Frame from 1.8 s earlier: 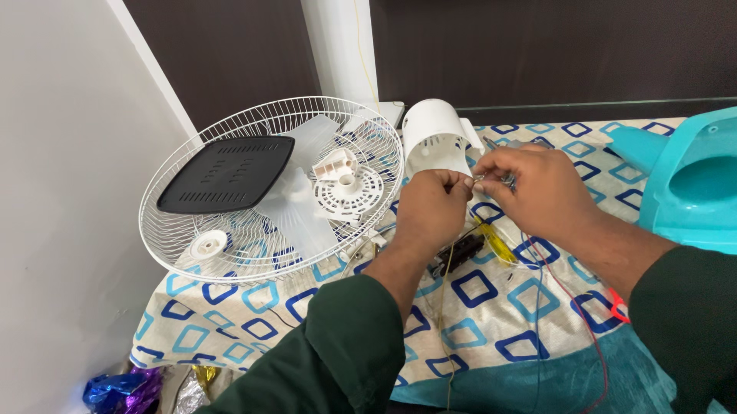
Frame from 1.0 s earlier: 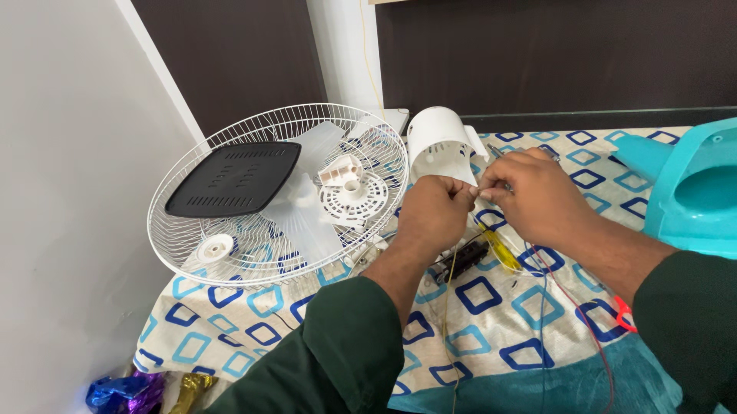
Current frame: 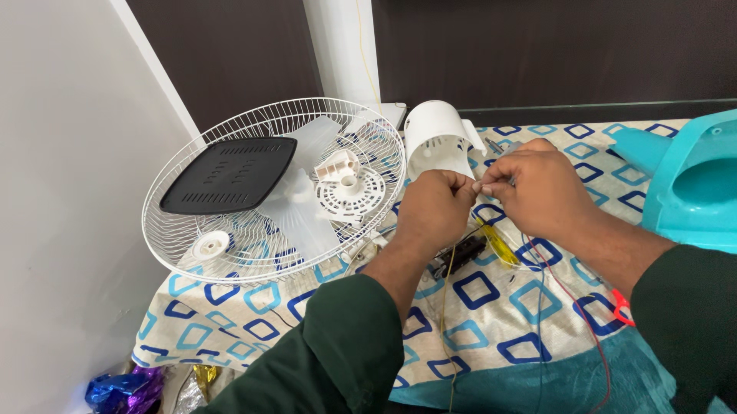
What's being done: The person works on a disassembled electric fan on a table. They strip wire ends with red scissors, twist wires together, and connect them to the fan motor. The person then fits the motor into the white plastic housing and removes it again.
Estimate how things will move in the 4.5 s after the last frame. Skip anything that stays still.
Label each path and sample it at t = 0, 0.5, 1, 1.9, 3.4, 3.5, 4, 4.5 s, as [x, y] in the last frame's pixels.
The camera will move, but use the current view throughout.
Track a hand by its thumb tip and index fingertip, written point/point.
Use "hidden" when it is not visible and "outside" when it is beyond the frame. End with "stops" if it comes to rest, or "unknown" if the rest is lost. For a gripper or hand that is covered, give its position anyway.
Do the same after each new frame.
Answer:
yellow wire: [443, 299] [444, 299] [447, 296] [445, 320] stops
white wire: hidden hidden hidden hidden [480, 271] [478, 271] [482, 275] [331, 286]
black wire: hidden hidden hidden hidden [399, 321] [401, 323] [394, 363] [394, 363]
yellow-handled screwdriver: [496, 241] [496, 241] [496, 241] [496, 241] [442, 207] [444, 207] [447, 234] [447, 234]
left hand: [478, 187]/[471, 197] [476, 187]/[472, 198] [475, 199]/[468, 205] [455, 221]/[467, 213] [408, 186]/[403, 178] [402, 200]/[404, 190] [420, 251]/[424, 231] [418, 244]/[421, 229]
right hand: [485, 189]/[489, 186] [485, 193]/[489, 186] [520, 169]/[520, 143] [540, 264]/[555, 248] [536, 258]/[550, 261] [530, 265]/[550, 259] [529, 282]/[548, 253] [457, 361]/[457, 344]

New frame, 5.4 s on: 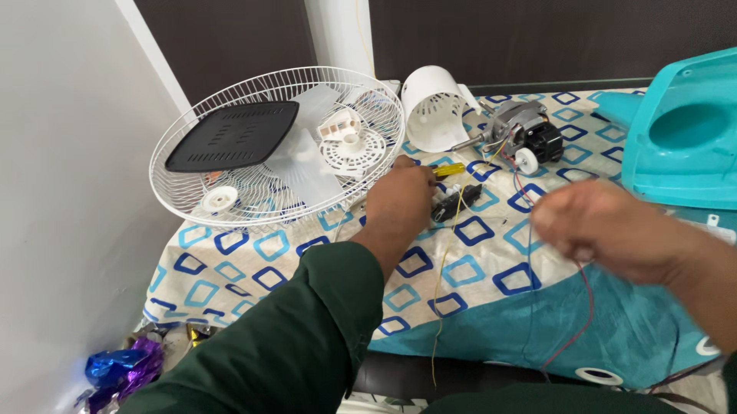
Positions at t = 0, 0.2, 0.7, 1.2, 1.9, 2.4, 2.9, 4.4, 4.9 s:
white wire: [340, 228] [341, 228] [371, 236] [405, 246] [465, 263] [487, 256] [503, 298] [445, 254] [447, 247]
black wire: [612, 241] [676, 224] [609, 263] [587, 220] hidden hidden [578, 198] stops
left hand: [429, 195]/[431, 188] [428, 191]/[440, 174] [420, 186]/[420, 174] [394, 150]/[392, 148] [483, 204]/[483, 213] [507, 244]/[501, 251] [505, 205]/[503, 207] [462, 157]/[465, 160] [466, 155]/[470, 156]
right hand: [534, 225]/[564, 239] [625, 94]/[634, 134] [588, 182]/[589, 138] [570, 173]/[573, 128] [531, 163]/[499, 174] [574, 160]/[558, 164] [508, 226]/[500, 243] [511, 165]/[507, 155] [492, 166]/[498, 152]

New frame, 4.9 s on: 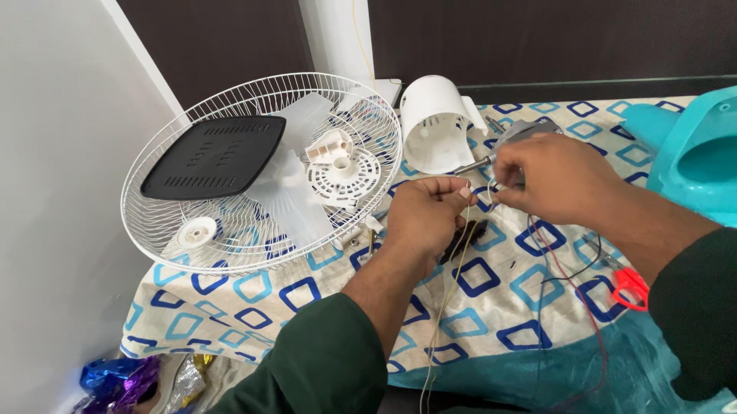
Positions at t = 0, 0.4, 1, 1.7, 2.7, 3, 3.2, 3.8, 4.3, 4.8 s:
white wire: [443, 293] [443, 290] [445, 287] [447, 281] stops
left hand: [468, 190]/[473, 190] [463, 189]/[465, 187] [472, 185]/[473, 189] [484, 146]/[485, 146] [506, 146]/[512, 149] [506, 149]/[511, 155] [513, 148]/[519, 151] [509, 150]/[510, 156] [515, 152]/[516, 151] [513, 156]/[514, 156]
right hand: [498, 202]/[505, 184] [493, 198]/[484, 186] [485, 186]/[485, 176] [494, 147]/[491, 148] [518, 155]/[520, 130] [522, 142]/[516, 132] [518, 147]/[515, 141] [533, 160]/[525, 138] [521, 151]/[524, 159] [522, 157]/[521, 149]

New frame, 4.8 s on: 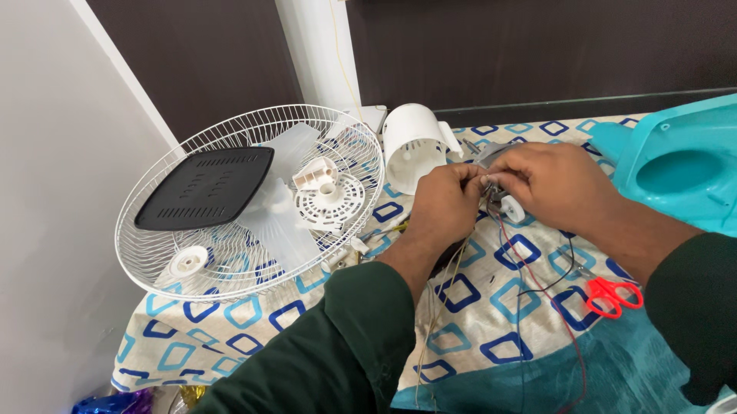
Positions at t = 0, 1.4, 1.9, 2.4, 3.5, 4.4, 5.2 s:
white wire: [432, 301] [434, 299] [432, 299] [431, 300] [431, 298] [451, 305] [449, 306]
left hand: [485, 179]/[487, 178] [478, 178]/[481, 180] [474, 181]/[475, 179] [479, 187]/[478, 185] [468, 180]/[467, 180] [458, 181]/[454, 180] [456, 182]/[458, 185]
right hand: [493, 180]/[492, 172] [490, 178]/[488, 170] [489, 180]/[490, 191] [491, 192]/[502, 196] [491, 175]/[485, 188] [462, 183]/[460, 174] [471, 192]/[474, 188]

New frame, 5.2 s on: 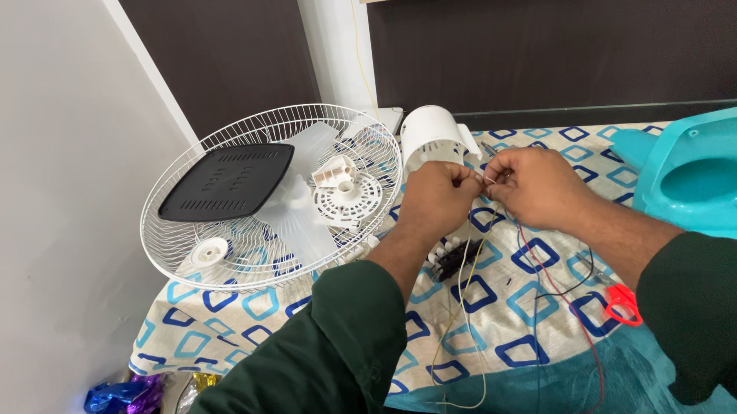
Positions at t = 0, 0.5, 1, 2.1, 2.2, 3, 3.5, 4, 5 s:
white wire: [463, 305] [448, 299] stops
left hand: [474, 182]/[476, 185] [480, 176]/[485, 192] [483, 179]/[489, 190] [485, 174]/[483, 184] [490, 179]/[482, 184] [480, 176]/[476, 194] [477, 175]/[473, 188] [481, 177]/[478, 181] [484, 178]/[481, 198]
right hand: [488, 193]/[491, 189] [489, 189]/[488, 179] [493, 182]/[489, 177] [493, 181]/[490, 177] [492, 180]/[492, 181] [489, 189]/[489, 186] [485, 184]/[487, 178] [489, 188]/[486, 187] [493, 180]/[489, 173]

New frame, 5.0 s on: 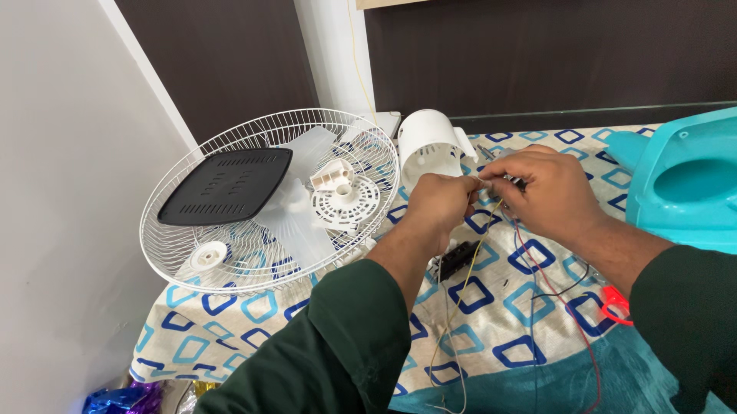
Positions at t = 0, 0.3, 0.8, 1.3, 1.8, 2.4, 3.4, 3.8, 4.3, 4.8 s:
yellow wire: [457, 302] [457, 302] [457, 302] [457, 302] [457, 302] [457, 302] [457, 302] [441, 325] [441, 307] [442, 308]
white wire: [444, 304] [447, 304] [446, 306] [436, 305] [435, 305] [420, 325] [517, 362] [514, 334] stops
left hand: [481, 181]/[479, 201] [479, 179]/[473, 199] [489, 185]/[478, 196] [479, 182]/[480, 199] [489, 190]/[478, 199] [464, 220]/[452, 208] [529, 311]/[516, 289] [487, 228]/[482, 217] [495, 221]/[474, 200] [477, 215]/[462, 197]
right hand: [491, 183]/[487, 175] [491, 182]/[487, 171] [489, 183]/[490, 186] [493, 187]/[486, 180] [491, 188]/[493, 190] [511, 197]/[502, 181] [524, 254]/[533, 234] [513, 256]/[531, 231] [499, 272]/[520, 228] [504, 272]/[522, 230]

